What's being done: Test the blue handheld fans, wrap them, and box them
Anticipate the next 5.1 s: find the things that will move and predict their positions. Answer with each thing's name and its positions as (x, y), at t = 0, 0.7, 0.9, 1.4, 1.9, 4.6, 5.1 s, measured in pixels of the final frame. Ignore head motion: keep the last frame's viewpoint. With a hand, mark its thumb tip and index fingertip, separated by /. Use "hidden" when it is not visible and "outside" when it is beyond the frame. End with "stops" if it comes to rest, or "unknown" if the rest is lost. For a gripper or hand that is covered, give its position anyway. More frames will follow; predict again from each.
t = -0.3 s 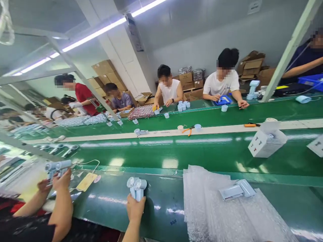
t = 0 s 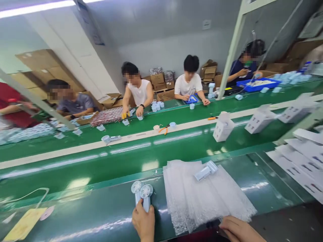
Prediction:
light blue handheld fan: (146, 198) (293, 195) outside (300, 219) (315, 219) hidden hidden
bubble wrap bag: hidden hidden (230, 189) (246, 204) (253, 192) hidden hidden
left hand: (148, 205)/(140, 200) (262, 207)/(257, 203) (247, 215)/(247, 211) (251, 195)/(247, 197) (254, 193)/(260, 194) unknown

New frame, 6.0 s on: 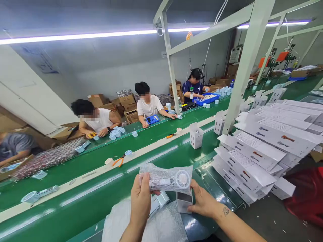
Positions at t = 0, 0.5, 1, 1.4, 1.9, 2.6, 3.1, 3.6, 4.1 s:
light blue handheld fan: (170, 182) (185, 190) hidden hidden hidden hidden hidden hidden hidden
light blue handheld fan: hidden outside outside outside outside outside (166, 222) (184, 202) (170, 211)
bubble wrap bag: (167, 179) (185, 187) (185, 193) (170, 165) (149, 161) hidden hidden hidden hidden
bubble wrap bag: hidden hidden hidden hidden hidden hidden (167, 229) (167, 194) (167, 220)
white fan box: (185, 200) (186, 199) (184, 194) (172, 164) (158, 162) (160, 155) stops
left hand: (152, 174)/(153, 180) (182, 187)/(183, 191) (199, 214)/(194, 198) (130, 221)/(132, 221) outside outside outside (159, 194)/(160, 193) (167, 204)/(172, 209)
right hand: (192, 211)/(185, 185) (193, 212)/(186, 186) (192, 211)/(187, 187) (174, 172)/(172, 154) (151, 170)/(153, 154) (138, 240)/(134, 239) (187, 211)/(183, 210) (193, 198)/(191, 197) (186, 215)/(175, 203)

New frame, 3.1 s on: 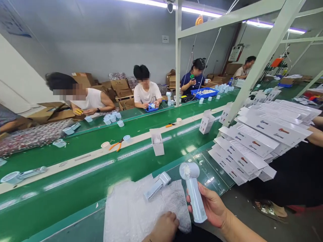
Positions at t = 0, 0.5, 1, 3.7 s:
light blue handheld fan: (193, 190) (207, 175) (196, 181) hidden
bubble wrap bag: (169, 205) (172, 176) (175, 196) hidden
left hand: (176, 226)/(180, 230) (167, 174)/(166, 173) (177, 181)/(181, 186) unknown
right hand: (198, 186)/(192, 186) (203, 176)/(199, 176) (198, 189)/(184, 181) (190, 168)/(193, 151)

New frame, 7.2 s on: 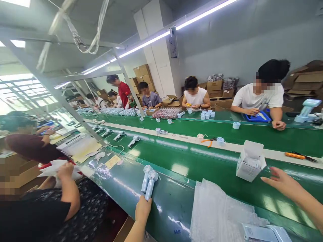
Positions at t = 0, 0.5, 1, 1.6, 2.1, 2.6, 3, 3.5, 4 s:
right hand: (261, 177)/(263, 171) (253, 239)/(230, 224) unknown

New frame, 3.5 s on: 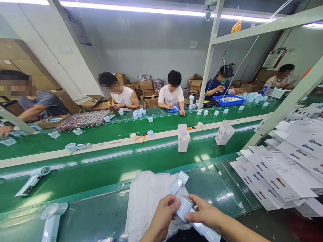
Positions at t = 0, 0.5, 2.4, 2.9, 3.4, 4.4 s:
light blue handheld fan: (196, 218) (199, 228) hidden hidden (201, 187) hidden
bubble wrap bag: (179, 216) (185, 216) (214, 185) (212, 185) (209, 186) (226, 173)
white fan box: hidden hidden (279, 159) (263, 157) (203, 164) (208, 183)
left hand: (180, 200)/(177, 204) (185, 205)/(189, 208) (208, 187)/(203, 194) unknown
right hand: (187, 216)/(184, 199) (187, 215)/(185, 207) (240, 170)/(240, 167) (259, 162)/(257, 153) (206, 177)/(211, 161) (207, 192)/(209, 175)

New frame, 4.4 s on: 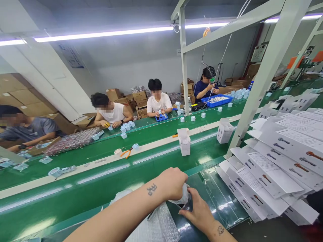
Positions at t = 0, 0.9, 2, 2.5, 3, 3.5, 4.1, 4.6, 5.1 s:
light blue handheld fan: outside outside outside outside (135, 220) (162, 222) (143, 230) (142, 239) outside
bubble wrap bag: (181, 195) (178, 202) (138, 159) (130, 162) hidden hidden hidden hidden hidden
bubble wrap bag: hidden hidden hidden hidden (115, 239) (130, 238) outside (119, 202) (103, 206)
white fan box: (186, 200) (183, 203) (141, 159) (146, 158) stops
left hand: (177, 193)/(184, 190) (169, 210)/(173, 202) outside outside outside (123, 228)/(117, 237) (141, 225)/(141, 227) (129, 206)/(133, 210) (115, 224)/(127, 217)
right hand: (184, 212)/(186, 191) (190, 219)/(182, 198) (139, 167)/(142, 151) (133, 170)/(140, 162) (138, 208)/(138, 210) (165, 207)/(160, 213) (145, 217)/(141, 219) (134, 226)/(152, 200) (133, 234)/(136, 218)

